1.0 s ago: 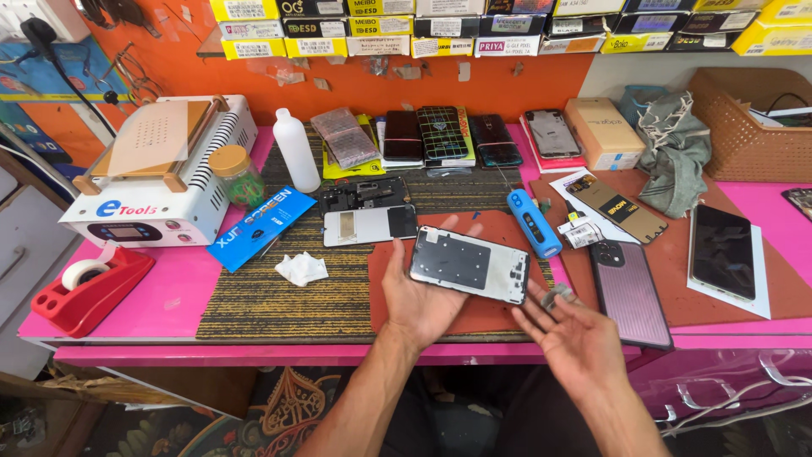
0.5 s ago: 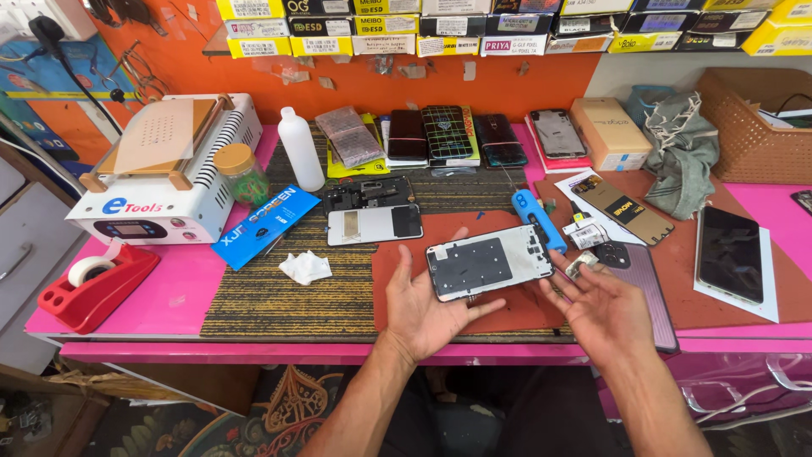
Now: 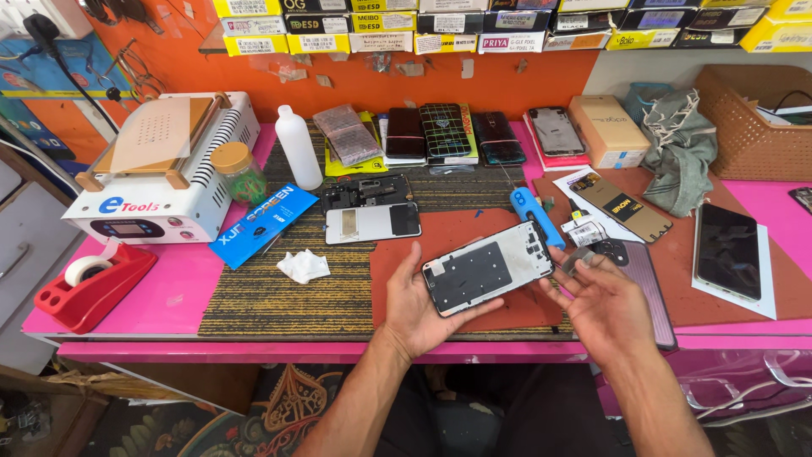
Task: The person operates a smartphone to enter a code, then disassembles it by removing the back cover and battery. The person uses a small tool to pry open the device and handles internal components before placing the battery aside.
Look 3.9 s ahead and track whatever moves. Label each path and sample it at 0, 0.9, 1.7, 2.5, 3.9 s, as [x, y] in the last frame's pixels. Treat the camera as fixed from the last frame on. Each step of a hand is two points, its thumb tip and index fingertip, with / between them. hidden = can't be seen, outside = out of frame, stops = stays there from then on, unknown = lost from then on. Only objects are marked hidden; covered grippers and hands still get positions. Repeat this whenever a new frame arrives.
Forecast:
small dirty cleaning wad: [577, 259] [520, 242] [517, 231] [488, 255] [499, 263]
left hand: [414, 239]/[478, 242] [444, 258]/[496, 262] [446, 261]/[496, 266] [446, 258]/[488, 260] [409, 241]/[487, 259]
right hand: [583, 264]/[583, 263] [523, 243]/[529, 227] [518, 232]/[523, 222] [489, 255]/[492, 246] [495, 263]/[492, 251]

